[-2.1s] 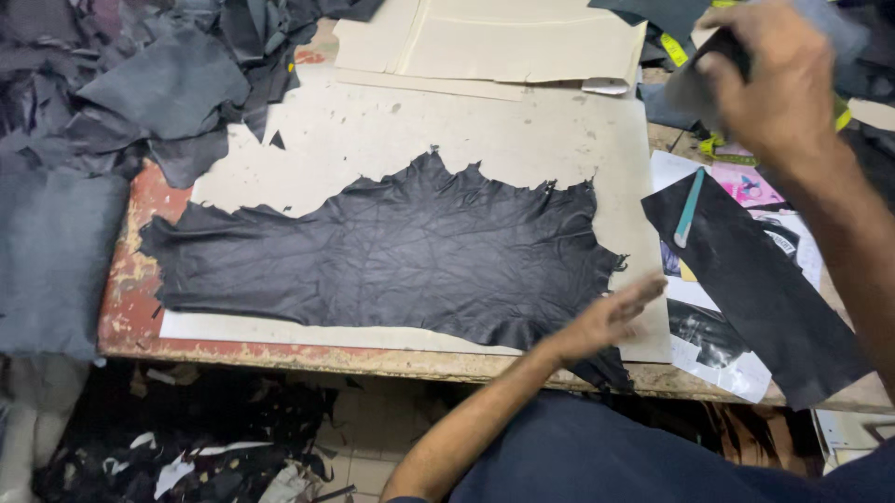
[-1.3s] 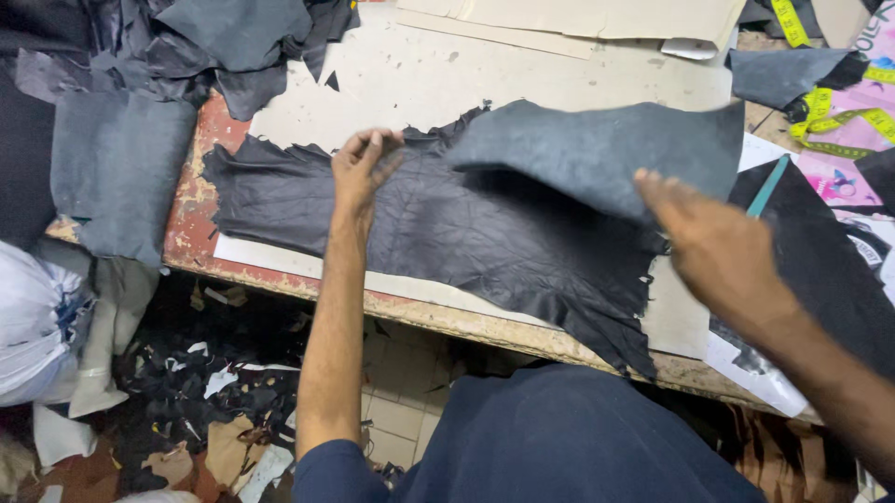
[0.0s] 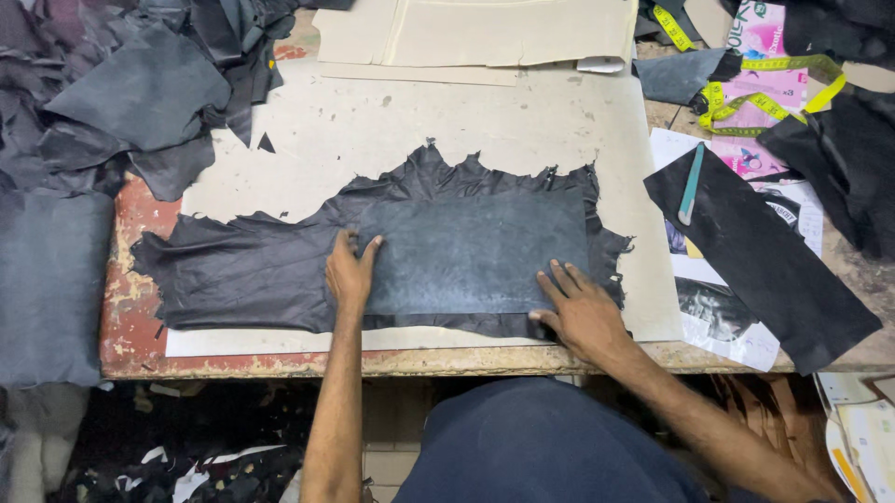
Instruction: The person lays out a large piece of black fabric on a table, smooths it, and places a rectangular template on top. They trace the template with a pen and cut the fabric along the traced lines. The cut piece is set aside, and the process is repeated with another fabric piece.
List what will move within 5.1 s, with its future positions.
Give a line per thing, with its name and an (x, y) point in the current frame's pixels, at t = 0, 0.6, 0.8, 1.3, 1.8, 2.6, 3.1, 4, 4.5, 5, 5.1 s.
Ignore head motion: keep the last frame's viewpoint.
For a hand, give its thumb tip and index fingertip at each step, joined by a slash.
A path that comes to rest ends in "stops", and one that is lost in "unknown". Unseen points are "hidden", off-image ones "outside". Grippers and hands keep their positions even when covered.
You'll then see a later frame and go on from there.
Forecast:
large ragged black leather hide: (378, 258) (378, 258) (378, 258) (378, 258) (378, 258) (378, 258) (378, 258) (378, 258) (378, 258) (398, 257) (398, 259)
left hand: (376, 241)/(353, 232) (475, 262)/(435, 233) (482, 249)/(425, 221) (433, 243)/(384, 212) (429, 240)/(387, 211) (439, 259)/(407, 219) (438, 250)/(404, 206) (490, 243)/(476, 201) (556, 285)/(551, 205) (563, 303)/(558, 206) (562, 305)/(558, 207)
right hand: (539, 313)/(544, 272) (566, 291)/(552, 269) (565, 292)/(552, 268) (576, 295)/(566, 257) (578, 298)/(565, 258) (577, 297)/(565, 257) (574, 291)/(562, 251) (576, 302)/(563, 255) (594, 211)/(596, 197) (577, 167)/(589, 160) (576, 162)/(589, 155)

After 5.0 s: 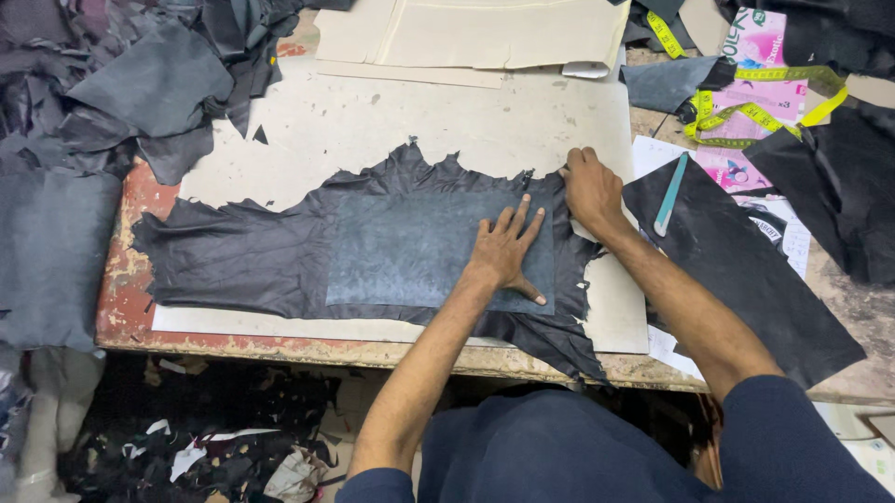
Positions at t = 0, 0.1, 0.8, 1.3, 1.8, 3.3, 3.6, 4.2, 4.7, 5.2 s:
large ragged black leather hide: (371, 251) (370, 253) (351, 253) stops
teal utility knife: (671, 194) (671, 194) (688, 164) (559, 216) (564, 213) (541, 303) (398, 303) (368, 301) (393, 305) (508, 307)
left hand: (538, 308)/(540, 210) (537, 310)/(540, 211) (540, 308)/(544, 205) (547, 311)/(549, 208) (549, 314)/(556, 212) (393, 259)/(409, 240) (349, 284)/(364, 256) (344, 302)/(365, 259) (338, 308)/(360, 262) (335, 309)/(357, 261)
right hand: (560, 171)/(573, 165) (559, 166)/(572, 160) (676, 171)/(696, 161) (557, 223)/(565, 200) (563, 219)/(567, 197) (553, 316)/(545, 292) (413, 312)/(392, 298) (371, 316)/(357, 303) (399, 322)/(382, 307) (504, 318)/(482, 305)

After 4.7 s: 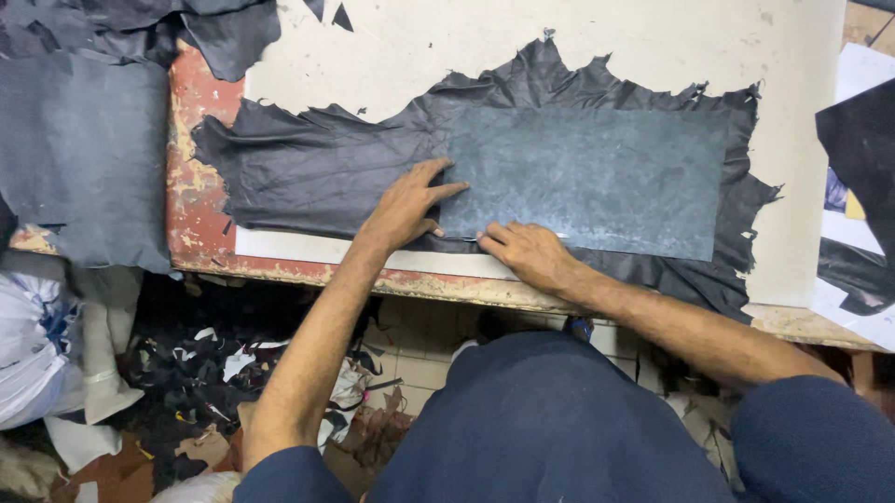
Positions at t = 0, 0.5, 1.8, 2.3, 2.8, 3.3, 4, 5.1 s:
teal utility knife: (503, 236) (641, 246) (728, 248) (752, 264) (633, 148) (504, 107) (585, 114) (783, 121)
left hand: (435, 235)/(465, 185) (435, 236)/(463, 184) (599, 256)/(610, 218) (601, 255)/(605, 214) (513, 179)/(486, 130) (533, 192)/(485, 130) (516, 191)/(455, 120) (516, 180)/(465, 117)
right hand: (502, 253)/(484, 237) (627, 257)/(602, 241) (754, 257)/(693, 242) (765, 271)/(732, 251) (630, 154)/(612, 137) (491, 121)/(479, 107) (573, 137)/(553, 112) (786, 141)/(787, 122)

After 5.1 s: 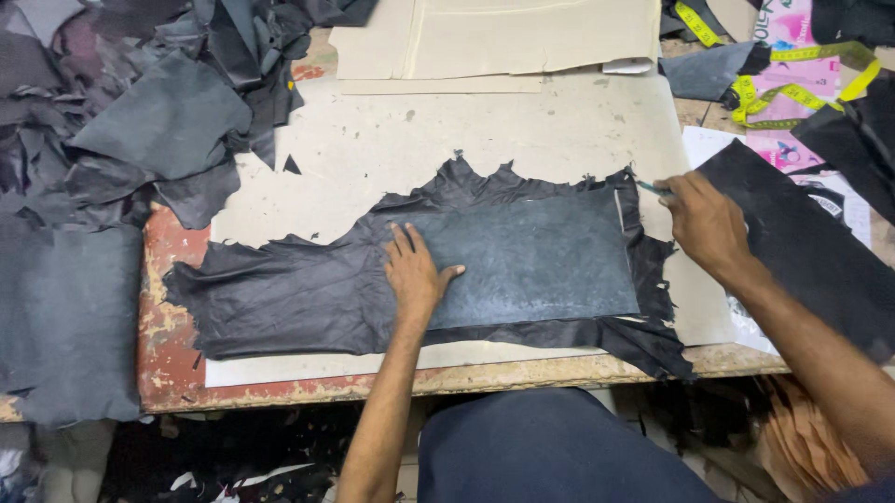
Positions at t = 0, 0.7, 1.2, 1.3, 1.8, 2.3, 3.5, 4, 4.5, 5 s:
teal utility knife: (657, 190) (412, 252) (423, 250) (421, 252) (436, 400) (634, 293) (597, 152) (627, 209) (693, 209) (633, 251)
left hand: (463, 271)/(407, 226) (431, 212)/(446, 216) (437, 230)/(451, 220) (438, 231)/(451, 220) (434, 229)/(453, 220) (533, 255)/(546, 236) (594, 294)/(598, 232) (591, 300)/(595, 233) (590, 299)/(594, 231) (480, 246)/(476, 212)
right hand: (665, 204)/(660, 191) (411, 258)/(413, 239) (418, 251)/(419, 234) (417, 255)/(418, 239) (431, 406)/(436, 378) (618, 294)/(636, 281) (592, 161)/(593, 148) (603, 229)/(589, 216) (661, 229)/(641, 211) (626, 250)/(640, 237)

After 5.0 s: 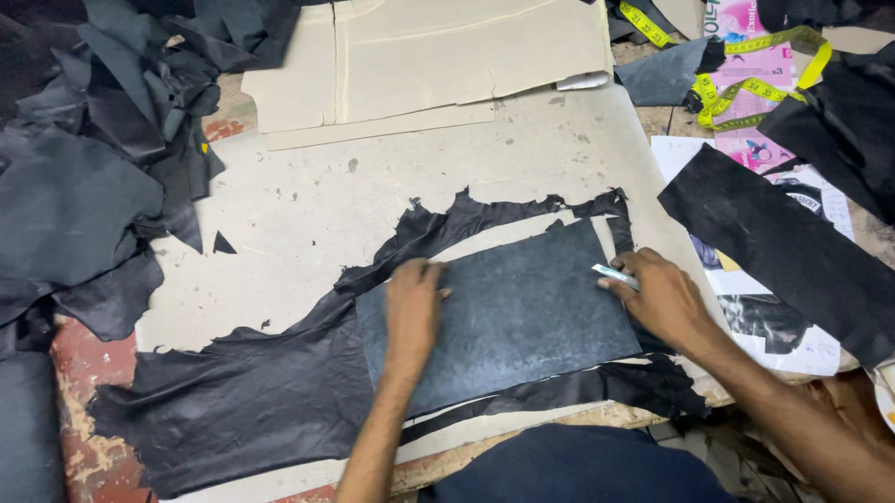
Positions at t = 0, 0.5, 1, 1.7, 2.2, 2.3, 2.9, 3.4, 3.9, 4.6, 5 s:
grey-blue rectangular leather template: (501, 314) (493, 320) (431, 333) (686, 338) outside outside outside hidden hidden hidden hidden
large ragged black leather hide: (322, 370) (322, 370) (322, 370) (322, 370) (322, 370) (322, 370) (322, 370) (322, 370) (274, 366) (380, 376) (427, 382)
teal utility knife: (618, 277) (603, 299) (536, 350) (657, 451) (868, 453) (864, 436) (681, 342) (594, 345) (387, 372) (548, 269) (569, 334)
left hand: (454, 293)/(443, 258) (402, 319)/(381, 285) (370, 310)/(357, 324) (662, 293)/(655, 250) outside (856, 123)/(847, 64) (480, 367)/(468, 346) (428, 418)/(419, 401) (176, 424)/(132, 448) (273, 378)/(270, 408) (323, 452)/(300, 443)
right hand: (611, 277)/(623, 260) (590, 303)/(598, 286) (520, 367)/(523, 348) (648, 453)/(649, 441) (866, 448)/(862, 433) (864, 436)/(862, 416) (715, 353)/(695, 339) (589, 362)/(582, 338) (372, 392)/(367, 350) (502, 296)/(500, 277) (540, 346)/(554, 346)

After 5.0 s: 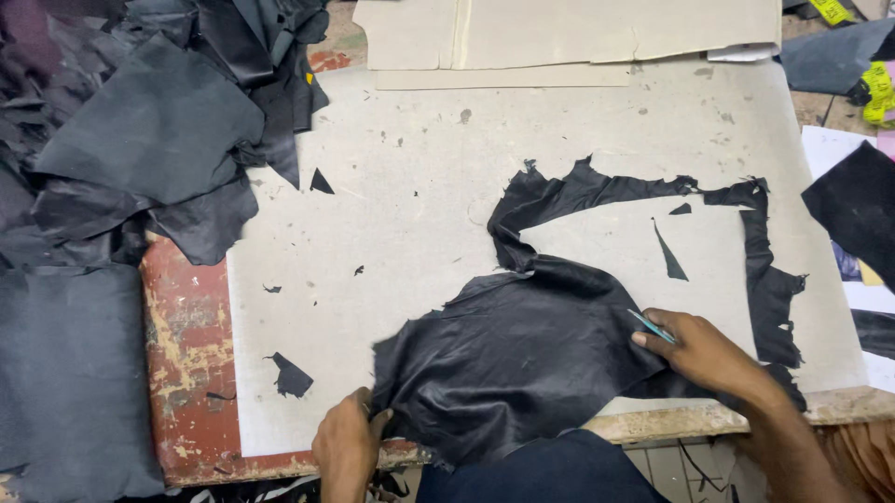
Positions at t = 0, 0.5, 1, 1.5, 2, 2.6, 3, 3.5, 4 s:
large ragged black leather hide: (517, 356) (510, 177) outside (487, 280) (502, 276) (503, 299) (523, 303) (533, 303) (535, 302)
teal utility knife: (654, 328) (748, 225) outside (622, 301) (740, 257) stops

